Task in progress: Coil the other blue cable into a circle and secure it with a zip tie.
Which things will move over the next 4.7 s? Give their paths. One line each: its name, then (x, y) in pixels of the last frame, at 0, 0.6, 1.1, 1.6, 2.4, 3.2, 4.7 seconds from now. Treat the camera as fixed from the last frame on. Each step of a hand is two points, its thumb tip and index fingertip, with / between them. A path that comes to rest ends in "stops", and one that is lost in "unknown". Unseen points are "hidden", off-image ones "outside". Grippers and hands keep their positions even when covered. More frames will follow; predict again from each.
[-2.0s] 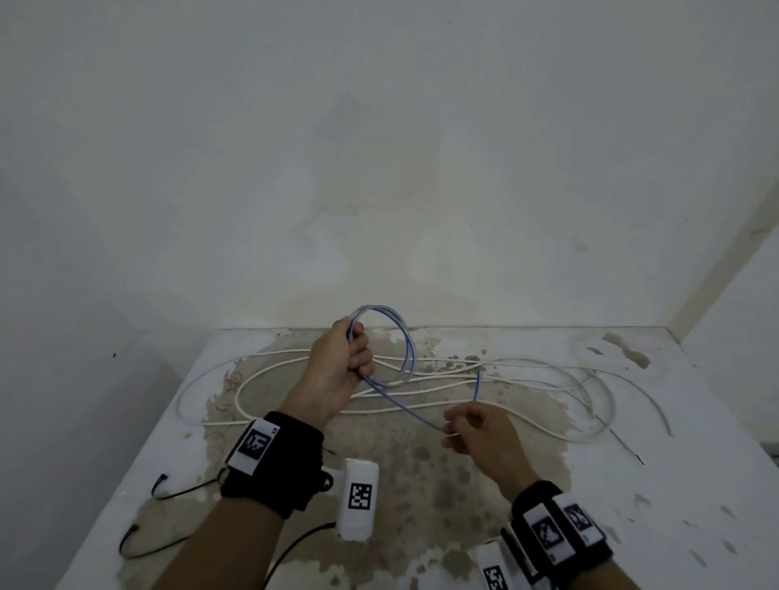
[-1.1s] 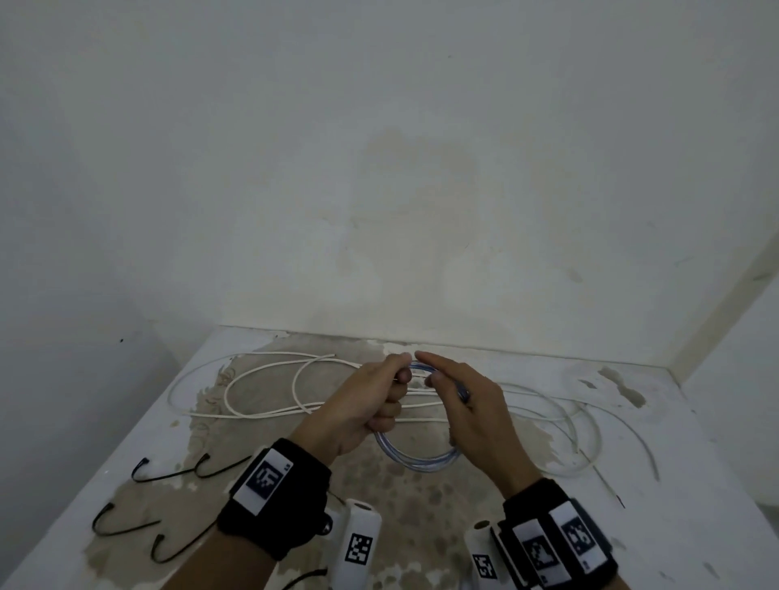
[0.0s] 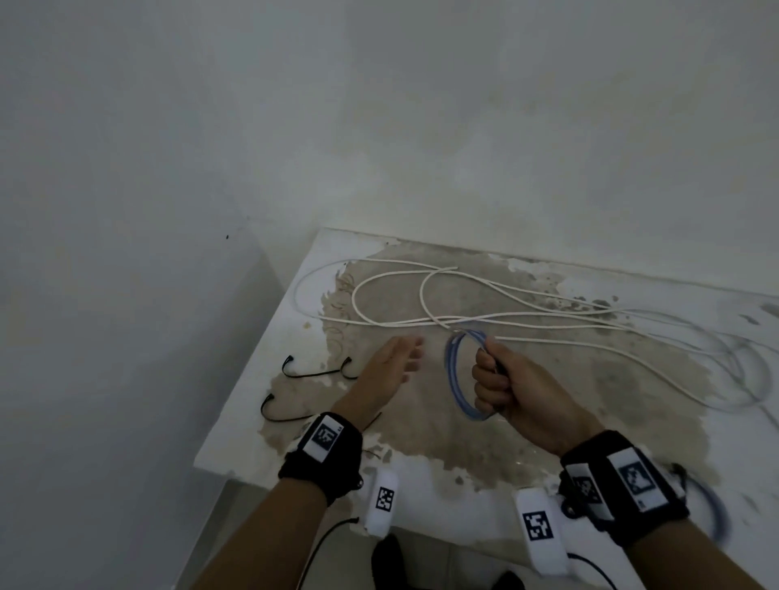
blue cable: (469, 375) (489, 409) (529, 419) (569, 372) (632, 377) (627, 377) (619, 375)
black zip tie: (372, 420) (352, 437) (451, 423) (577, 377) (693, 343) (695, 335) (665, 322)
left hand: (414, 333)/(430, 346) (339, 438)/(313, 441) (419, 404)/(414, 398) (532, 368)/(544, 363) (613, 335)/(628, 329) (622, 334)/(633, 320) (631, 325)/(649, 307)
right hand: (489, 338)/(497, 369) (500, 373)/(509, 404) (534, 393)/(550, 421) (581, 364)/(552, 403) (655, 342)/(657, 313) (665, 338)/(664, 306) (665, 327)/(651, 288)

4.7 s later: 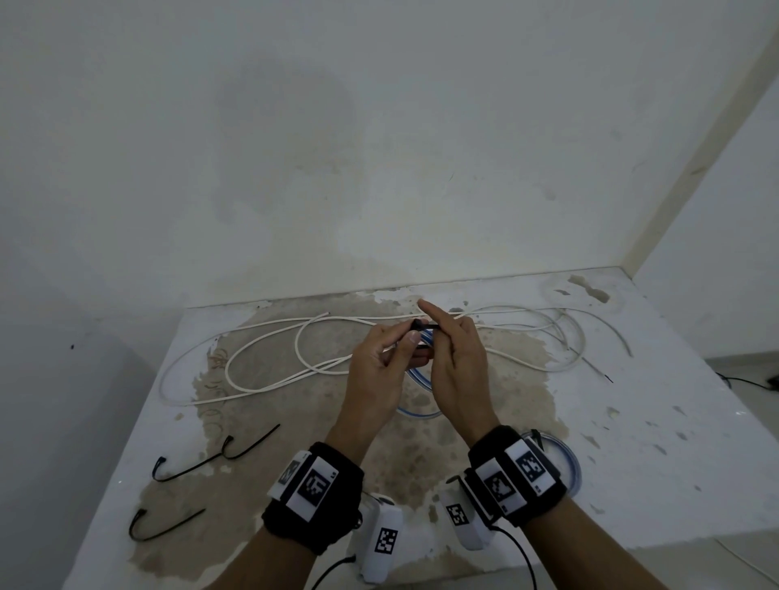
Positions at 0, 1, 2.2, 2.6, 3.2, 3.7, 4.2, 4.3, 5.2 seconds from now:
blue cable: (420, 377) (420, 380) (427, 385) (432, 400) (415, 404) (423, 395) (435, 358) (435, 363) (432, 388)
black zip tie: (425, 326) (424, 333) (426, 337) (433, 344) (428, 345) (453, 323) (411, 313) (410, 314) (418, 300)
left hand: (414, 333)/(423, 316) (417, 340)/(425, 326) (420, 341)/(430, 329) (427, 341)/(432, 319) (413, 321)/(418, 320) (419, 344)/(432, 340) (398, 331)/(411, 339) (405, 328)/(416, 337) (416, 324)/(431, 334)
right hand: (445, 327)/(424, 300) (441, 332)/(416, 312) (441, 337)/(429, 334) (447, 338)/(436, 339) (440, 341)/(423, 350) (455, 332)/(438, 330) (466, 325)/(451, 312) (464, 325)/(448, 313) (446, 325)/(429, 312)

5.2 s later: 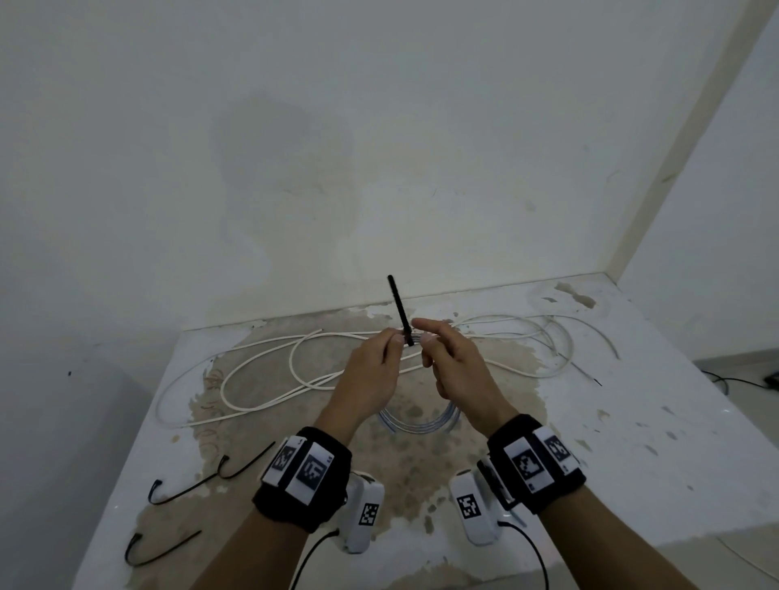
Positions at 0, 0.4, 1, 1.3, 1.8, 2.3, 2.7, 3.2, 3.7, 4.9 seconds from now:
blue cable: (417, 395) (423, 398) (428, 401) (441, 408) (442, 416) (438, 417) (449, 417) (452, 410) (458, 400) (457, 385)
black zip tie: (400, 311) (423, 315) (428, 316) (441, 334) (433, 326) (437, 324) (463, 324) (458, 319) (455, 308) (472, 326)
left hand: (400, 334)/(414, 343) (408, 334)/(425, 329) (421, 311)/(434, 316) (435, 330)/(446, 333) (433, 329)/(441, 335) (434, 324)/(440, 330) (456, 324)/(462, 333) (452, 321)/(461, 328) (449, 309)/(456, 316) (470, 328)/(471, 332)
right hand: (428, 334)/(412, 322) (427, 336)/(419, 330) (428, 340)/(424, 348) (444, 346)/(436, 356) (449, 345)/(439, 356) (454, 350)/(438, 351) (463, 348)/(447, 353) (464, 344)/(455, 357) (459, 336)/(450, 350) (462, 358)/(468, 362)

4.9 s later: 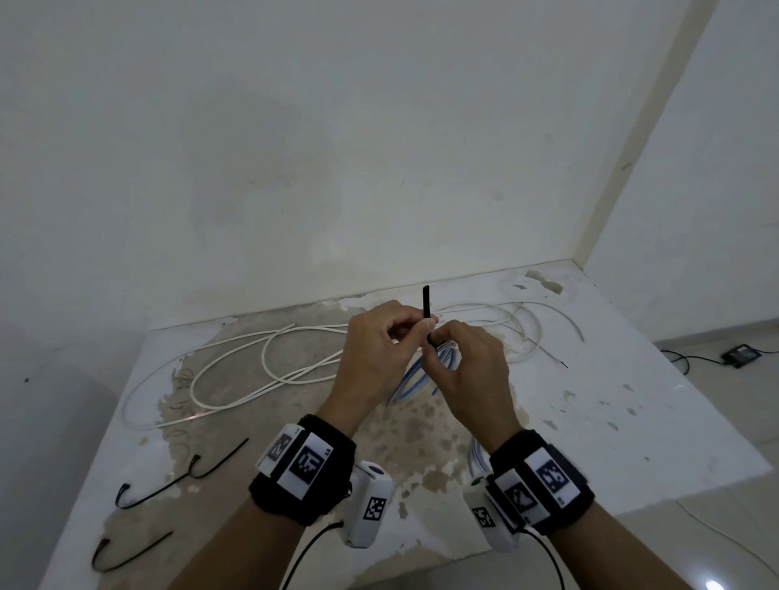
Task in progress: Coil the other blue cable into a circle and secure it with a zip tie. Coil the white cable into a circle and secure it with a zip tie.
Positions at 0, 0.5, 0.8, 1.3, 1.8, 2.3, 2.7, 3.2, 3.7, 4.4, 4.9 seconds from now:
blue cable: (422, 372) (420, 439) (412, 481) (441, 453) (434, 464) (435, 466) (428, 456) stops
black zip tie: (427, 313) (470, 387) (485, 480) (467, 502) (456, 525) (463, 516) (454, 486) (454, 486) (454, 486) hidden hidden
white cable: (324, 355) (324, 355) (324, 355) (324, 355) (324, 355) (324, 355) (324, 355) (431, 279) (423, 271) (339, 158) (327, 230)
left hand: (430, 316)/(432, 320) (411, 384)/(416, 407) (440, 425)/(436, 446) (400, 443)/(392, 424) (411, 486)/(398, 460) (412, 468)/(402, 437) (447, 466)/(433, 453) (441, 459)/(431, 446) (428, 377)/(419, 349) (289, 230)/(304, 248) (277, 221)/(299, 226)
right hand: (424, 346)/(431, 349) (467, 407)/(452, 398) (497, 391)/(470, 411) (465, 463)/(465, 472) (461, 468)/(476, 474) (458, 473)/(463, 457) (530, 374)/(533, 379) (528, 326)/(529, 328) (498, 210)/(494, 211) (490, 174)/(484, 176) (361, 306)/(352, 303)

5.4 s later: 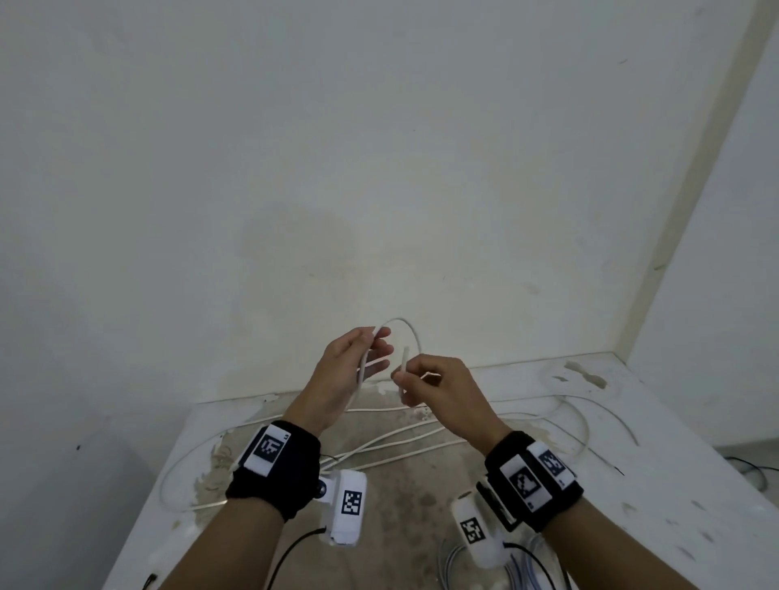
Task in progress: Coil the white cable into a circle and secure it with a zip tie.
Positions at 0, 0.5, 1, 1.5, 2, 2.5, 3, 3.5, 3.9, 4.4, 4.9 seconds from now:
white cable: (391, 353) (403, 363) (350, 346) (337, 356) (359, 369) (396, 355) (403, 356) (366, 376) (360, 302) (236, 334) (350, 350)
left hand: (366, 331)/(388, 339) (380, 336)/(395, 347) (325, 318)/(340, 321) (301, 312)/(332, 318) (308, 339)/(327, 351) (370, 348)/(382, 344) (383, 364)/(392, 358) (329, 337)/(344, 347) (306, 257)/(319, 269) (171, 286)/(193, 303) (315, 325)/(330, 333)
right hand: (397, 376)/(403, 387) (393, 365)/(387, 362) (385, 393)/(376, 381) (354, 353)/(341, 364) (399, 329)/(383, 338) (406, 355)/(398, 354) (406, 360)/(397, 358) (394, 356)/(372, 367) (310, 406)/(307, 428) (412, 362)/(425, 379) (353, 317)/(333, 317)

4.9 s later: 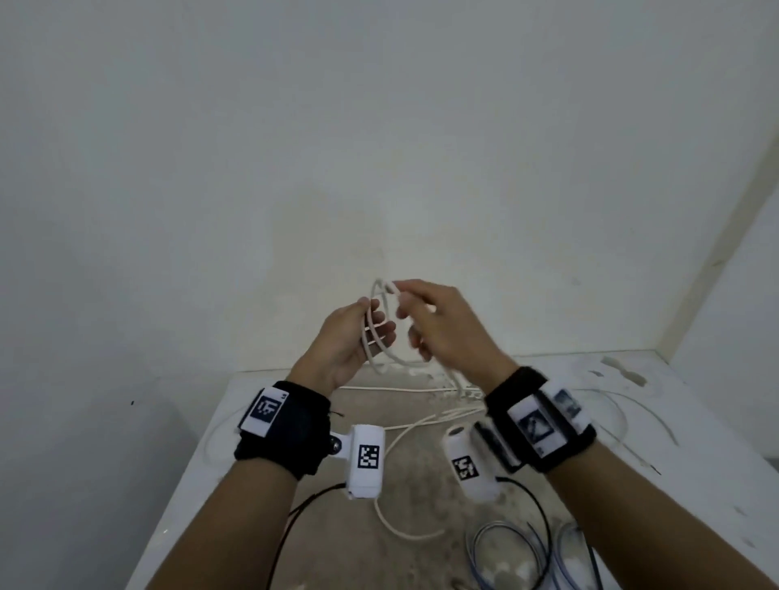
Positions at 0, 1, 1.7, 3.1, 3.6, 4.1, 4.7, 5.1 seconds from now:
white cable: (389, 328) (376, 316) (382, 312) (429, 359) (392, 324) (371, 333) (427, 348) (347, 312)
left hand: (366, 300)/(381, 308) (337, 284)/(349, 289) (345, 282)/(360, 296) (395, 304)/(399, 333) (348, 288)/(354, 308) (339, 290)/(352, 309) (400, 303)/(405, 321) (304, 277)/(318, 286)
right hand: (407, 293)/(387, 291) (400, 322)/(395, 332) (434, 315)/(428, 312) (452, 327)/(442, 329) (465, 344)/(451, 336) (460, 401)/(460, 407) (493, 304)/(481, 314) (534, 359)/(526, 364)

